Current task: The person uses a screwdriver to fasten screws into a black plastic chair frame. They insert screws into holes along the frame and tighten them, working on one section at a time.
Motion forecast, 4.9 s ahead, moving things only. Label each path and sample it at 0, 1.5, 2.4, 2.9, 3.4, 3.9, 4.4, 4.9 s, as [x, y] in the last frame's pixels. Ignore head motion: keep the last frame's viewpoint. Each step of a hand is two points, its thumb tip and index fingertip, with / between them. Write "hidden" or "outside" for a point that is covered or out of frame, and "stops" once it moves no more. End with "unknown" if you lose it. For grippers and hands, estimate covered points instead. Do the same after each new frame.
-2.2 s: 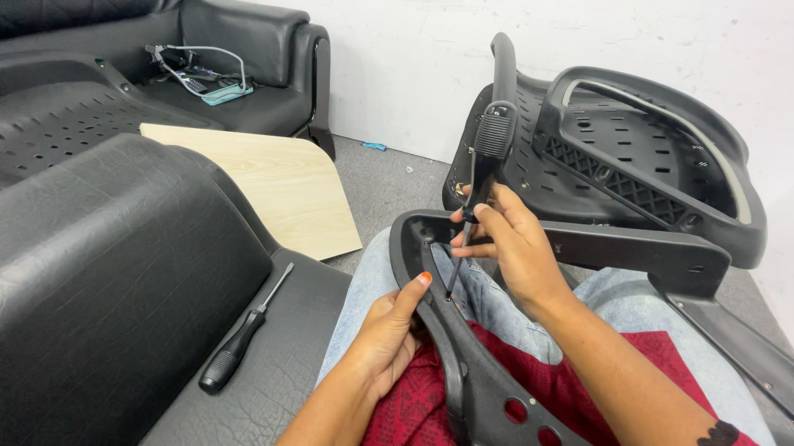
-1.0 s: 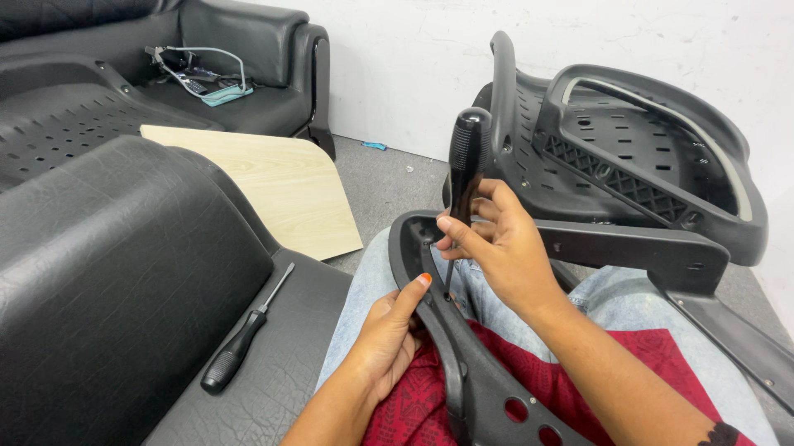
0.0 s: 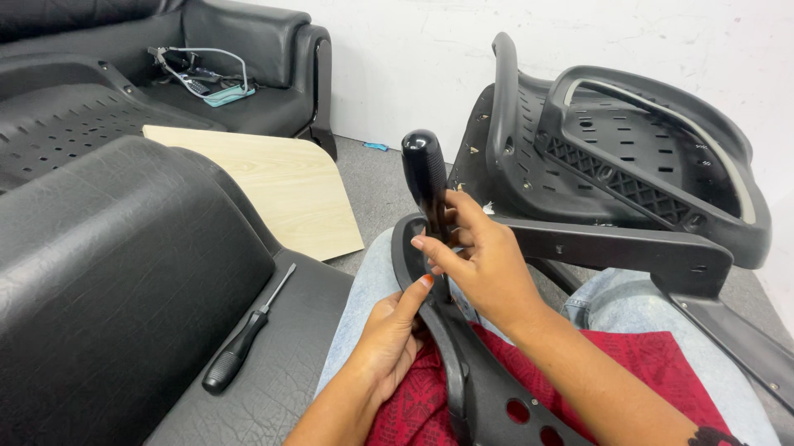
black-handled screwdriver: [434, 213] [466, 195] [442, 202] [436, 211] [449, 204] [453, 198] [445, 200] [450, 204]
right hand: [419, 245]/[429, 202] [459, 210]/[442, 216] [445, 217]/[427, 210] [433, 233]/[422, 211] [433, 229]/[458, 221] [442, 232]/[435, 207] [444, 223]/[430, 208] [431, 234]/[453, 221]

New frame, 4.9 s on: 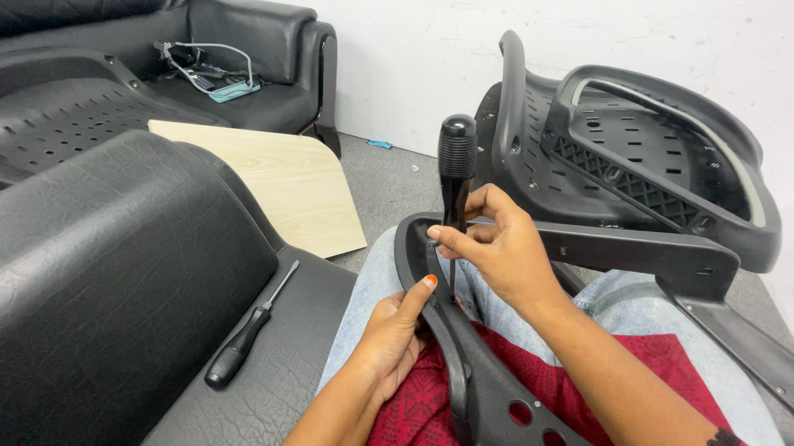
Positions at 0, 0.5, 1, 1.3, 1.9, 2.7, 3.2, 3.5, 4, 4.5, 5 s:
black-handled screwdriver: [455, 202] [457, 198] [476, 199] [466, 198] [433, 215] [448, 198] [450, 204] [459, 203] [457, 199] [424, 205] [432, 210]
right hand: [437, 231]/[458, 218] [455, 222]/[441, 202] [455, 225]/[477, 208] [460, 212]/[449, 190] [425, 241]/[428, 222] [447, 220]/[437, 197] [437, 228]/[444, 208] [438, 228]/[469, 215] [447, 224]/[440, 210] [419, 238]/[423, 210] [414, 241]/[450, 224]

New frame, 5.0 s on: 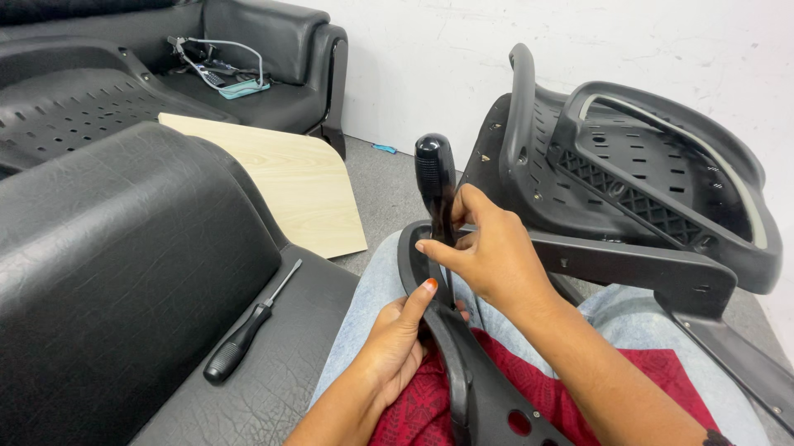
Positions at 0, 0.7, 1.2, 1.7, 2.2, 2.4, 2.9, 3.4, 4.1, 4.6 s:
black-handled screwdriver: [442, 217] [469, 210] [453, 213] [459, 213] [471, 212] [481, 212] [477, 213] [461, 216] [454, 217] [450, 218]
right hand: [423, 246]/[459, 231] [440, 239]/[520, 121] [445, 228]/[470, 126] [454, 232]/[466, 120] [468, 239]/[486, 122] [476, 236]/[504, 119] [460, 240]/[500, 123] [460, 246]/[468, 125] [432, 249]/[462, 127] [442, 251]/[447, 133]

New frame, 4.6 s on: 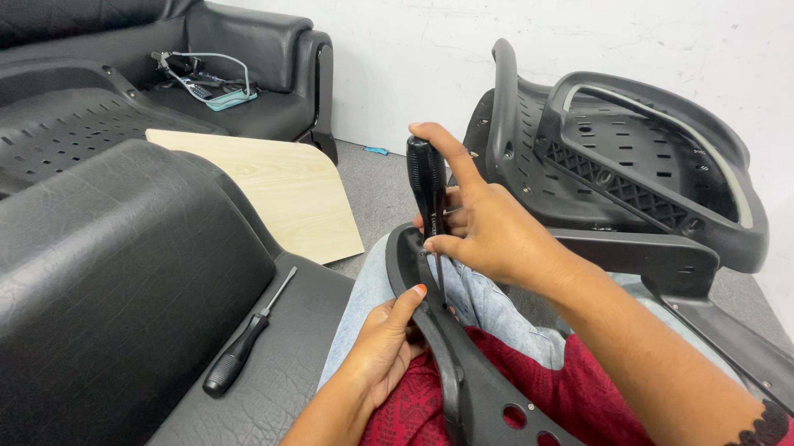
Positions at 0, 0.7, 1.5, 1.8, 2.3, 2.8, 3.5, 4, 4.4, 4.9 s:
black-handled screwdriver: [433, 216] [447, 213] [446, 212] [449, 212] [448, 208] [462, 207] [445, 211] [464, 205] [448, 215] [446, 212]
right hand: [428, 249]/[425, 130] [425, 245]/[451, 122] [438, 251]/[449, 122] [432, 250]/[451, 120] [437, 222]/[434, 113] [447, 220]/[477, 121] [444, 235]/[437, 124] [459, 224]/[474, 116] [426, 242]/[444, 127] [441, 243]/[442, 122]

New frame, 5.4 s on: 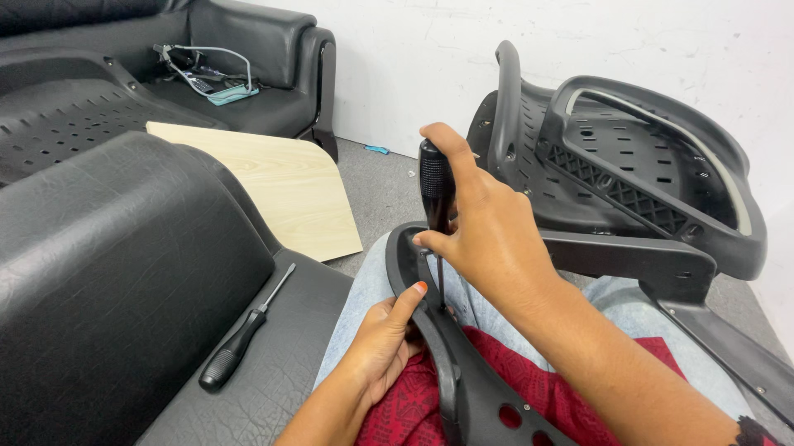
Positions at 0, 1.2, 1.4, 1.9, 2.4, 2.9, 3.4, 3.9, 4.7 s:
black-handled screwdriver: [438, 218] [444, 211] [450, 211] [449, 211] [471, 207] [463, 208] [451, 216] [462, 210] [444, 219]
right hand: [416, 244]/[432, 130] [433, 232]/[453, 125] [437, 228]/[464, 121] [443, 218]/[460, 123] [457, 211]/[501, 126] [467, 213]/[488, 119] [436, 233]/[456, 126] [446, 231]/[484, 119] [433, 244]/[444, 130]

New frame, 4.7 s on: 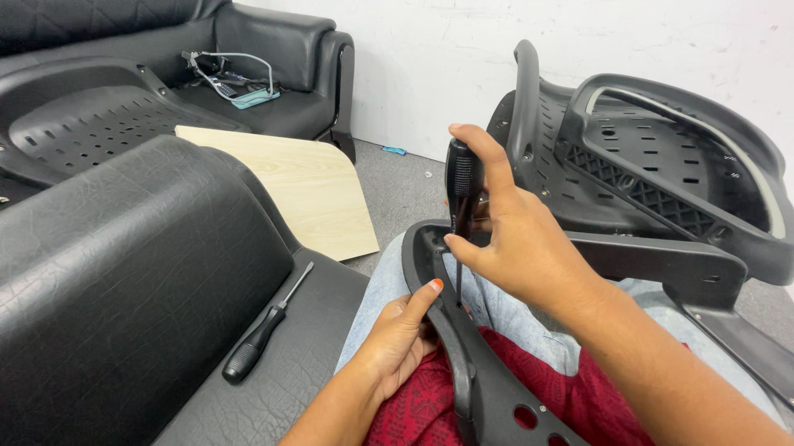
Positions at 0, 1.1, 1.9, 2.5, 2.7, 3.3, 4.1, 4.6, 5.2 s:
black-handled screwdriver: [462, 216] [451, 218] [459, 213] [462, 211] [463, 211] [467, 215] [458, 215] [494, 209] [473, 217]
right hand: [450, 241]/[462, 127] [441, 244]/[452, 131] [438, 239]/[469, 124] [462, 240]/[470, 123] [457, 240]/[472, 121] [447, 252]/[479, 124] [450, 238]/[470, 123] [469, 223]/[521, 105] [460, 246]/[490, 127]

